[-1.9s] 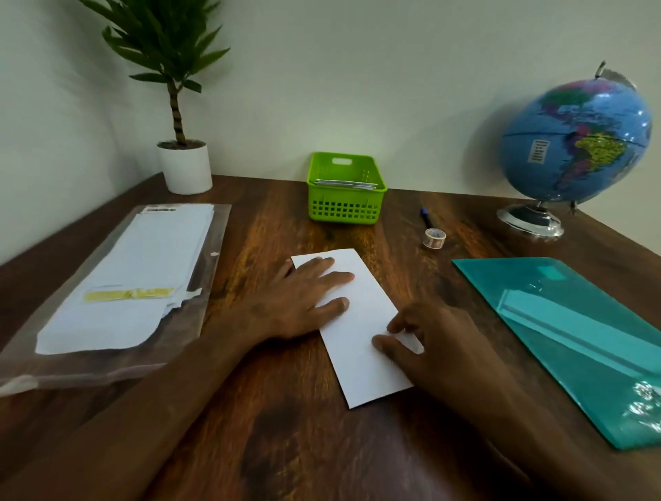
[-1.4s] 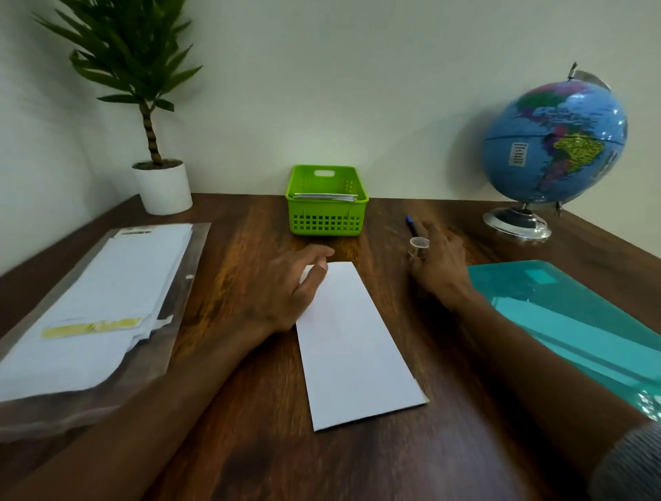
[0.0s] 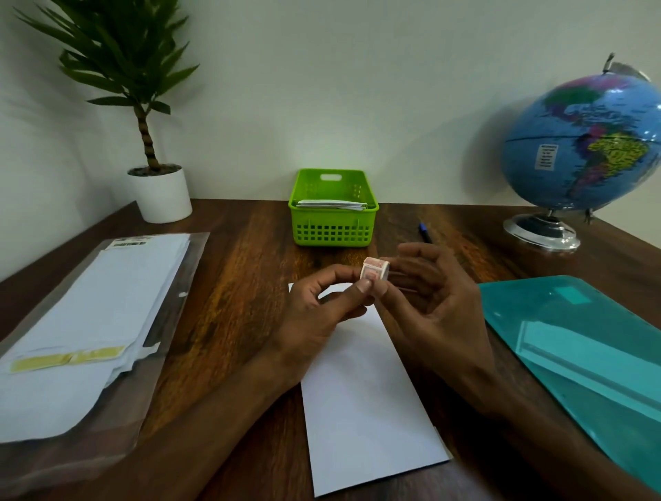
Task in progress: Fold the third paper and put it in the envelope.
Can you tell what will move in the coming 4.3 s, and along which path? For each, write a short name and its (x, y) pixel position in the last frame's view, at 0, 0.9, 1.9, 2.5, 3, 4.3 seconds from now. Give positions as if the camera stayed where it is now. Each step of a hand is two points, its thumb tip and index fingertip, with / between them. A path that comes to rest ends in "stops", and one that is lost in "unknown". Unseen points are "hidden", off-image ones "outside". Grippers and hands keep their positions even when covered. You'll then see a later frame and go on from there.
small roll of patterned tape: (374, 272) (383, 286) (363, 282) (366, 286) (365, 288) (363, 294)
left hand: (366, 283)/(371, 273) (364, 280)/(370, 264) (352, 275)/(349, 266) stops
right hand: (377, 284)/(398, 250) (365, 301)/(383, 271) (377, 296)/(377, 282) (377, 300)/(384, 294) (375, 304)/(383, 299) (371, 309)/(375, 299)

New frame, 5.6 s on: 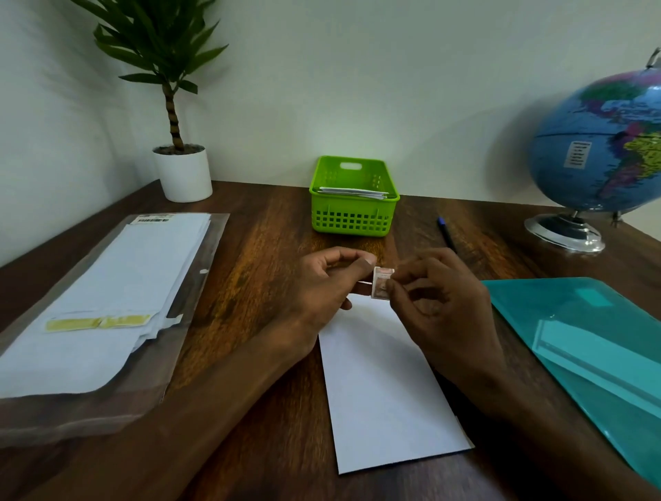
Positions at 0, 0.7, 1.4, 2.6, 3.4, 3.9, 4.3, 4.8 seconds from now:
small roll of patterned tape: (380, 282) (394, 285) (391, 283) (455, 241) (475, 232) (476, 237) (470, 238) (470, 238)
small piece of patterned tape: hidden (405, 269) (405, 266) (463, 269) (450, 271) (450, 270) (422, 265) (383, 274)
left hand: (369, 256)/(373, 255) (394, 288)/(390, 262) (390, 284)/(387, 264) (454, 245)/(454, 237) (476, 233)/(473, 223) (482, 226)/(475, 219) (425, 249)/(407, 265) (369, 276)/(368, 269)
right hand: (391, 289)/(396, 278) (413, 268)/(416, 266) (414, 265)/(418, 262) (466, 266)/(476, 253) (448, 266)/(453, 256) (452, 265)/(453, 253) (425, 263)/(433, 259) (393, 277)/(401, 270)

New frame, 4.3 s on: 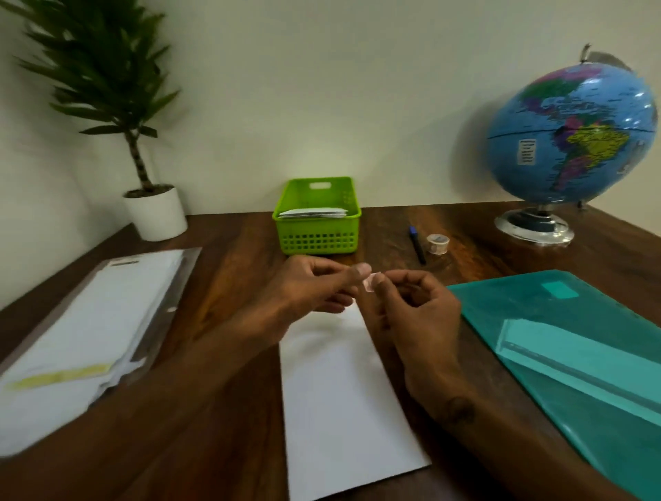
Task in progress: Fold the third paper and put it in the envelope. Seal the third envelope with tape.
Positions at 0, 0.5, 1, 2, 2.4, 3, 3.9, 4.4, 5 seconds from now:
white envelope: (341, 382) (341, 382) (341, 382) (341, 382) (341, 382) (341, 382) (341, 382) (338, 364) (366, 347)
small piece of patterned tape: (370, 282) (332, 296) (333, 268) (335, 286) (336, 288) (339, 288) (335, 292) (345, 268) (395, 259)
left hand: (371, 266)/(362, 282) (324, 298)/(326, 290) (331, 266)/(324, 256) (331, 280)/(330, 275) (339, 285)/(332, 276) (338, 283)/(336, 279) (277, 289)/(269, 305) (301, 281)/(284, 258) (314, 278)/(301, 303)
right hand: (380, 278)/(386, 273) (347, 296)/(357, 287) (342, 261)/(349, 256) (350, 283)/(345, 287) (344, 284)/(345, 287) (348, 283)/(351, 279) (330, 334)/(353, 316) (335, 307)/(343, 270) (400, 268)/(395, 255)

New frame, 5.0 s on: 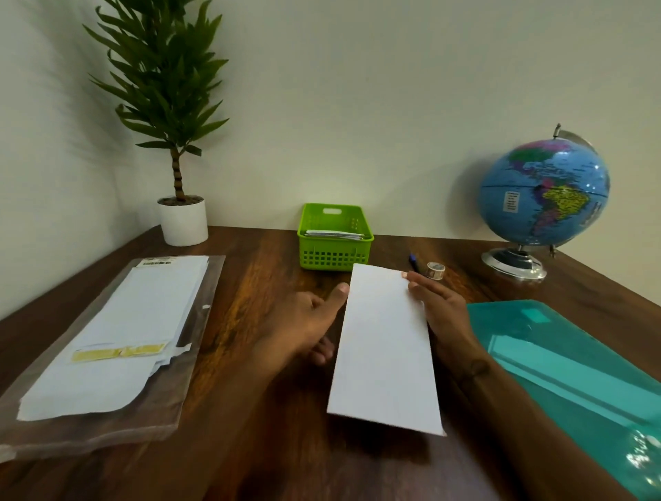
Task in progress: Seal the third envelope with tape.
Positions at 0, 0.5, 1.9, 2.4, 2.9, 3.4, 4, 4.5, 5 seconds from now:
white envelope: (386, 344) (360, 335) (330, 226) (329, 230) (335, 231) stops
small piece of patterned tape: (407, 277) (390, 285) hidden hidden hidden hidden hidden hidden hidden
left hand: (346, 285)/(327, 307) (348, 359)/(334, 332) (319, 222)/(310, 222) (313, 231)/(315, 229) (362, 270)/(363, 259) (575, 414)/(538, 363) (438, 303)/(420, 273) (430, 273)/(403, 267) (418, 284)/(399, 274)
right hand: (410, 285)/(405, 275) (384, 292)/(390, 283) (355, 226)/(347, 222) (359, 240)/(347, 236) (391, 272)/(385, 259) (601, 406)/(575, 371) (448, 290)/(448, 265) (432, 273)/(443, 258) (425, 270)/(435, 261)

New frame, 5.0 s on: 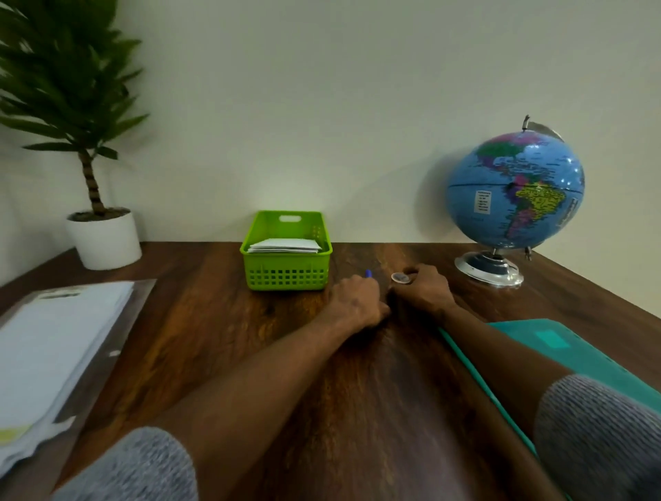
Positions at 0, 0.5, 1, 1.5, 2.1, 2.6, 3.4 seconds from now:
small roll of patterned tape: (401, 280) (294, 327) (230, 392) (245, 393) stops
black pen with blue cap: (371, 281) (253, 339) (202, 396) stops
left hand: (386, 303)/(364, 290) (254, 376)/(213, 396) (183, 452)/(154, 471) (13, 453)/outside outside (142, 447)/(151, 403) (283, 384)/(289, 338)
right hand: (393, 285)/(404, 273) (273, 342)/(281, 329) (194, 428)/(205, 417) outside outside (163, 466)/(177, 430) (299, 365)/(298, 352)

